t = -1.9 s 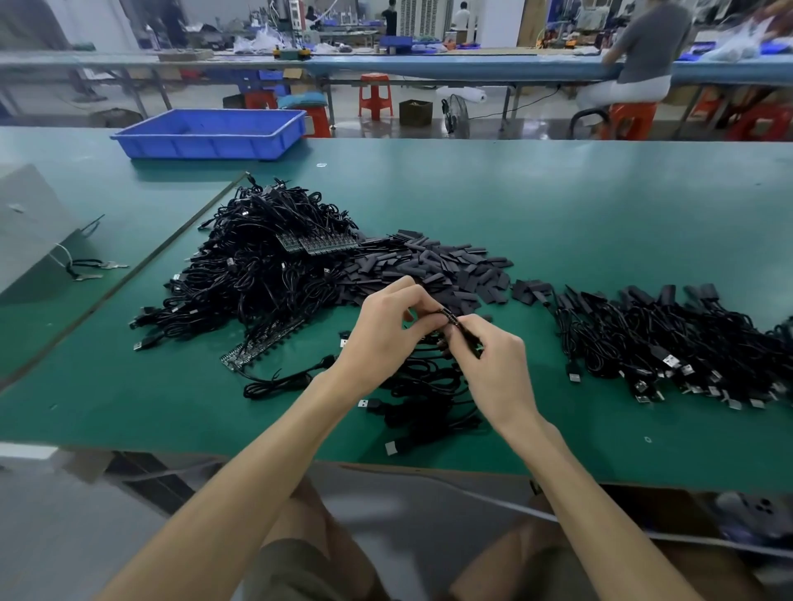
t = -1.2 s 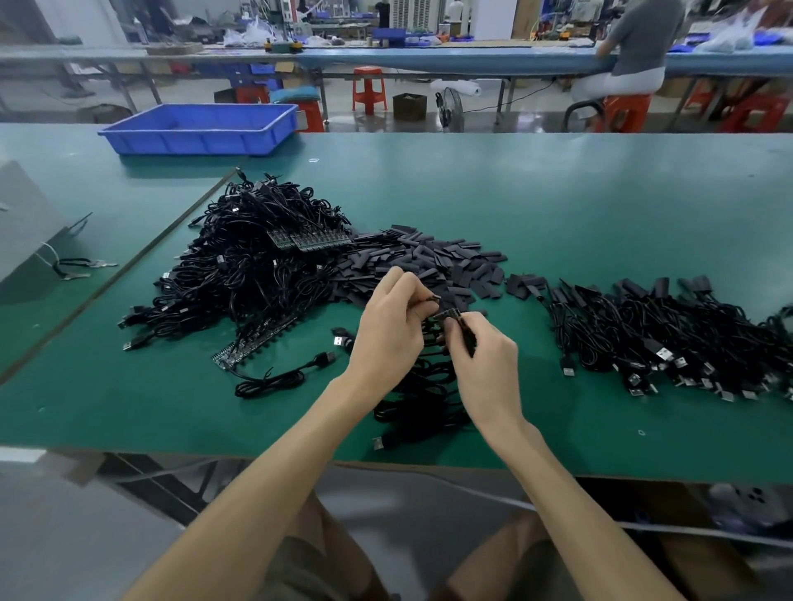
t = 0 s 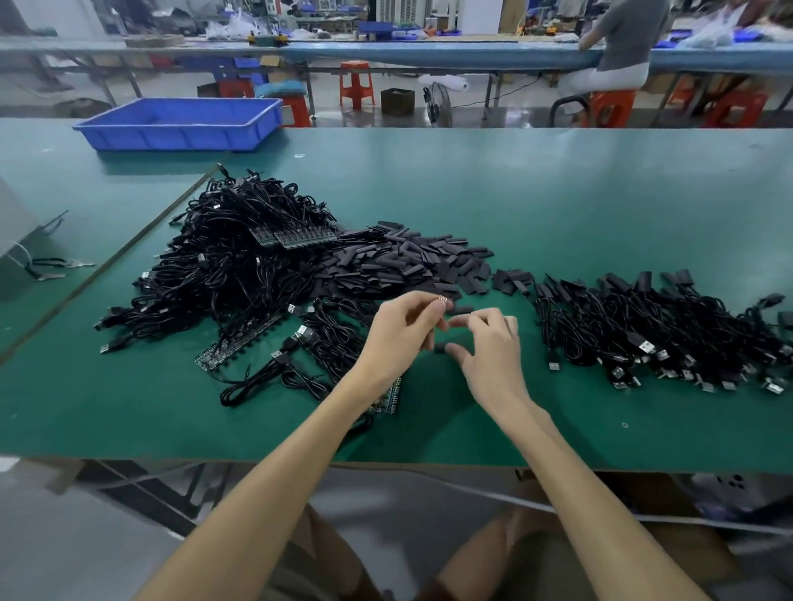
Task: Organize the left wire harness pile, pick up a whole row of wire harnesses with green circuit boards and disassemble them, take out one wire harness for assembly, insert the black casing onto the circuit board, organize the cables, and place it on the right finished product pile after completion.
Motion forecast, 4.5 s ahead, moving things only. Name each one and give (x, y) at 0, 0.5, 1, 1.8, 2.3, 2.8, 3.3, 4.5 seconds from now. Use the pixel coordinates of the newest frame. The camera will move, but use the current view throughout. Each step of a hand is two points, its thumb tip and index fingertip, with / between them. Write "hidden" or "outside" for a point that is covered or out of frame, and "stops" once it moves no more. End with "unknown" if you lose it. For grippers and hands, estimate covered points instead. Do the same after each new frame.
black USB wire harness with small circuit board: (430, 320) (414, 338) (422, 342) (424, 343) (426, 345) (423, 344) (421, 342) (411, 351)
flat black casing: (444, 348) (459, 334) (462, 336) (467, 333) (466, 338) (459, 339) (459, 337) (446, 349)
left hand: (437, 303)/(445, 307) (433, 342)/(434, 334) (440, 354)/(430, 341) (440, 353)/(432, 340) (440, 357)/(434, 343) (435, 353)/(434, 340) (423, 347)/(432, 339) (425, 347)/(430, 351)
right hand: (449, 345)/(454, 325) (470, 330)/(463, 336) (447, 346)/(445, 335) (458, 340)/(457, 331) (455, 345)/(452, 338) (445, 350)/(445, 339) (449, 349)/(447, 336) (441, 357)/(441, 342)

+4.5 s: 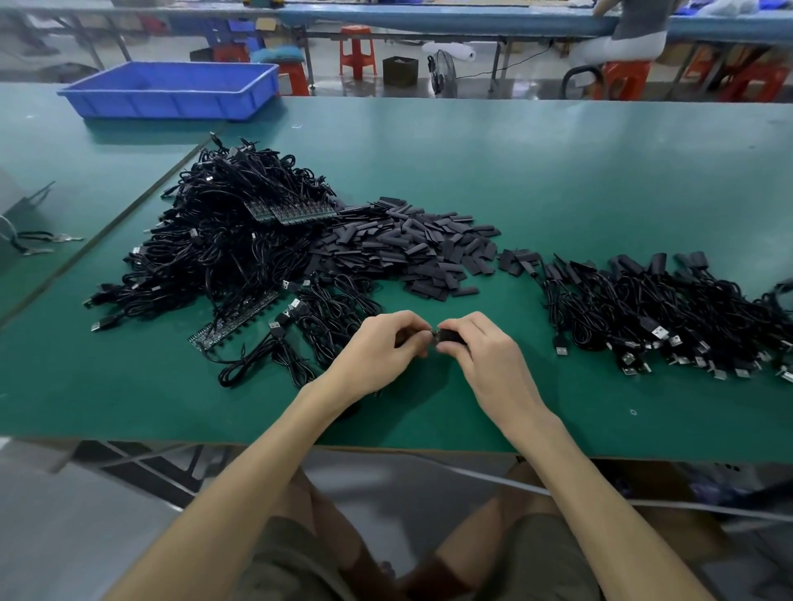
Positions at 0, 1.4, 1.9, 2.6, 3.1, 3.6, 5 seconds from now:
left hand: (427, 332)/(432, 336) (431, 333)/(425, 341) (428, 331)/(426, 338) (430, 337)/(423, 348) (429, 340)/(422, 353) (426, 340)/(424, 343) (416, 327)/(414, 340)

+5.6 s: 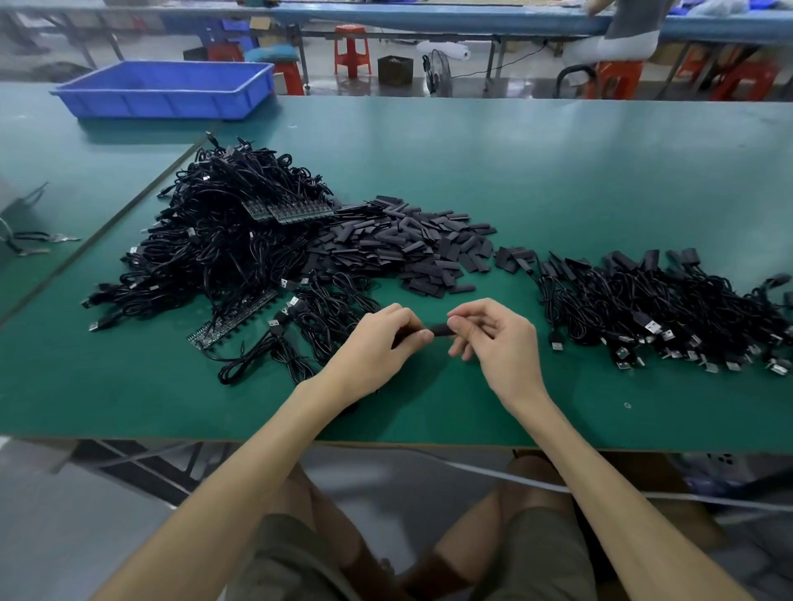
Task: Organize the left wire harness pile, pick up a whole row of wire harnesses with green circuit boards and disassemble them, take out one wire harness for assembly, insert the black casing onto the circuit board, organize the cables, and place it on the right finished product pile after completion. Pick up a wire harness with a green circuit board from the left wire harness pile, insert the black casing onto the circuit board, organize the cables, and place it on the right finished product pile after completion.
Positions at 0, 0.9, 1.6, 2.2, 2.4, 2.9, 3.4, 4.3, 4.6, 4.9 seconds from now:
row of black wire harnesses on a green circuit board strip: (331, 318) (331, 318) (331, 318) (331, 318) (331, 318) (331, 318) (331, 318) (376, 360) (377, 357) (363, 359)
black USB wire harness with small circuit board: (413, 332) (475, 286) (533, 316) (569, 315) (578, 313) (571, 314) (571, 314) hidden hidden hidden
black USB wire harness with small circuit board: hidden hidden hidden hidden hidden (348, 321) (375, 314) (400, 312) (403, 289) (408, 287)
flat black casing: (440, 330) hidden (536, 277) hidden hidden hidden hidden hidden hidden hidden
left hand: (430, 336)/(423, 336) (489, 252)/(481, 274) (538, 313)/(533, 295) (563, 332)/(565, 307) (566, 338)/(571, 311) (388, 303)/(394, 292) (393, 324)/(392, 300) (402, 296)/(414, 300) (409, 272)/(412, 273) (444, 234)/(446, 228)
right hand: (453, 321)/(452, 321) (429, 343)/(432, 336) (444, 347)/(445, 352) (463, 349)/(454, 355) (473, 345)/(470, 325) (431, 337)/(429, 333) (413, 335)/(422, 334) (415, 318)/(424, 338) (409, 310)/(419, 335) (390, 320)/(397, 345)

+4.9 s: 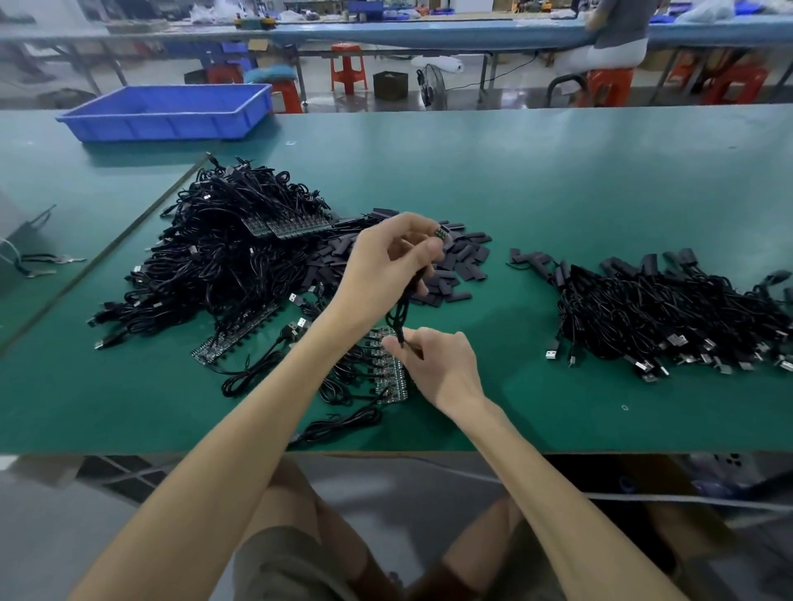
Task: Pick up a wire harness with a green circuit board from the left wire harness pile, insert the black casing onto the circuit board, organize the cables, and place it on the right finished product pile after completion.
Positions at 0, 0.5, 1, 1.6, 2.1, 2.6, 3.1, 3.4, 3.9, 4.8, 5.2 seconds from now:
row of black wire harnesses on a green circuit board strip: (362, 369) (286, 344) stops
black USB wire harness with small circuit board: (403, 297) (402, 320) (386, 327) (384, 344) (389, 338) (399, 324) (399, 322) (400, 321) (401, 317) (395, 347) (392, 346)
flat black casing: hidden hidden hidden (444, 294) (442, 306) (440, 309) (435, 310) (435, 310) (436, 312) (431, 308) (428, 309)
left hand: (435, 245)/(437, 240) (422, 312)/(426, 315) (408, 318)/(412, 319) (410, 311)/(415, 318) (414, 312)/(419, 319) (417, 316)/(420, 306) (411, 315)/(418, 304) (412, 316)/(417, 300) (415, 316)/(418, 298) (423, 324)/(423, 339) (419, 323)/(416, 338)
right hand: (387, 330)/(396, 354) (444, 319)/(437, 328) (427, 296)/(427, 272) (444, 298)/(432, 288) (438, 307)/(431, 303) (438, 309)/(432, 305) (432, 314)/(426, 308) (433, 315)/(428, 305) (431, 317)/(427, 304) (430, 310)/(424, 306) (421, 318)/(418, 316)

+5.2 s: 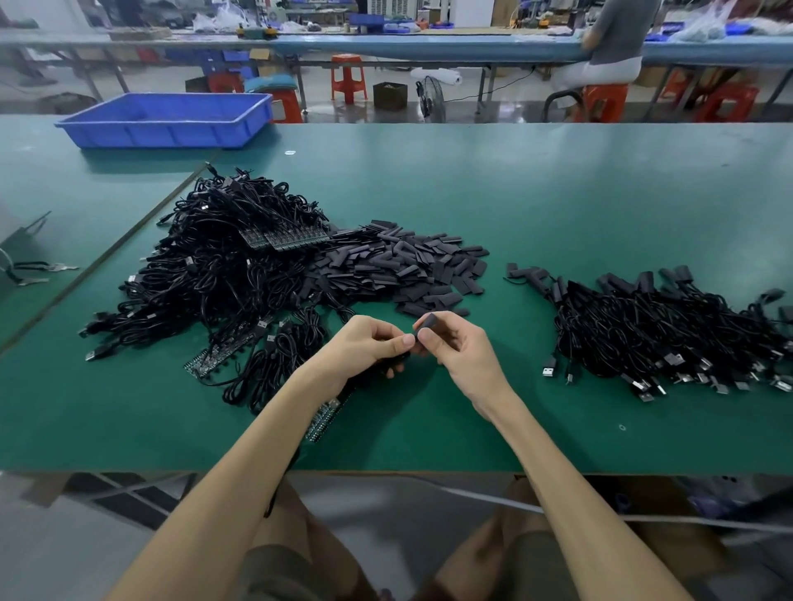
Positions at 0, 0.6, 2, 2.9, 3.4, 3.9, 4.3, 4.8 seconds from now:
flat black casing: (426, 325) (426, 331) (436, 338) (416, 344) (417, 344) (422, 344) (421, 348) (417, 352)
left hand: (417, 339)/(414, 354) (412, 346)/(407, 358) (408, 343)/(414, 352) (402, 340)/(407, 356) (399, 339)/(399, 355) (408, 348)/(404, 359) (401, 349)/(398, 356) (397, 351)/(398, 358)
right hand: (419, 333)/(416, 331) (407, 340)/(410, 340) (417, 331)/(420, 332) (414, 345)/(412, 339) (415, 347)/(410, 339) (417, 344)/(411, 339) (411, 351)/(403, 343) (399, 359)/(398, 348)

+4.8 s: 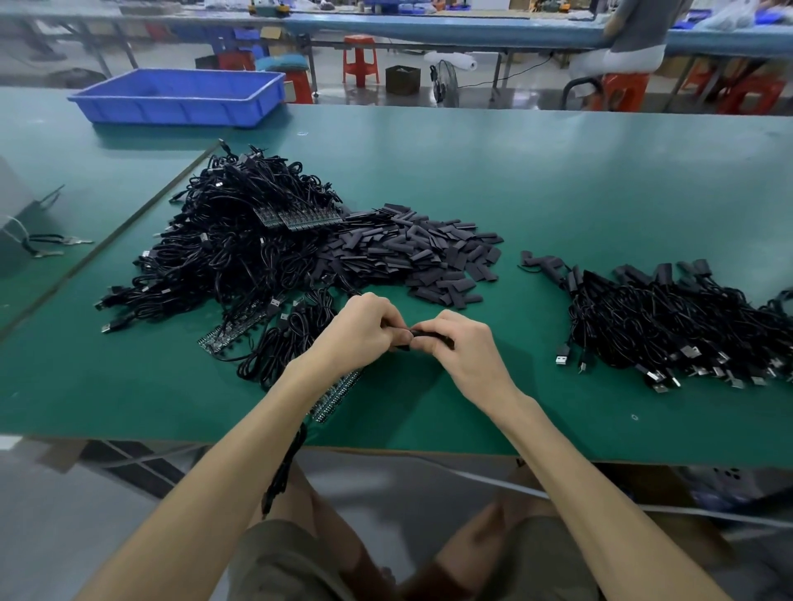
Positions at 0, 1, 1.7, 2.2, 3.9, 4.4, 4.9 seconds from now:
black USB wire harness with small circuit board: (399, 343) (409, 338) (410, 328) (415, 324) (532, 291) (572, 323) (567, 324)
flat black casing: (429, 336) (432, 324) (431, 320) (434, 316) (521, 234) (561, 278) (556, 278)
left hand: (409, 334)/(410, 341) (416, 323)/(411, 337) (428, 330)/(417, 319) (435, 316)/(432, 307) (527, 261)/(521, 271) (564, 320)/(552, 305) (451, 292)/(469, 287)
right hand: (410, 343)/(410, 332) (430, 320)/(430, 314) (443, 315)/(448, 314) (441, 319)/(441, 314) (431, 334)/(435, 346) unknown

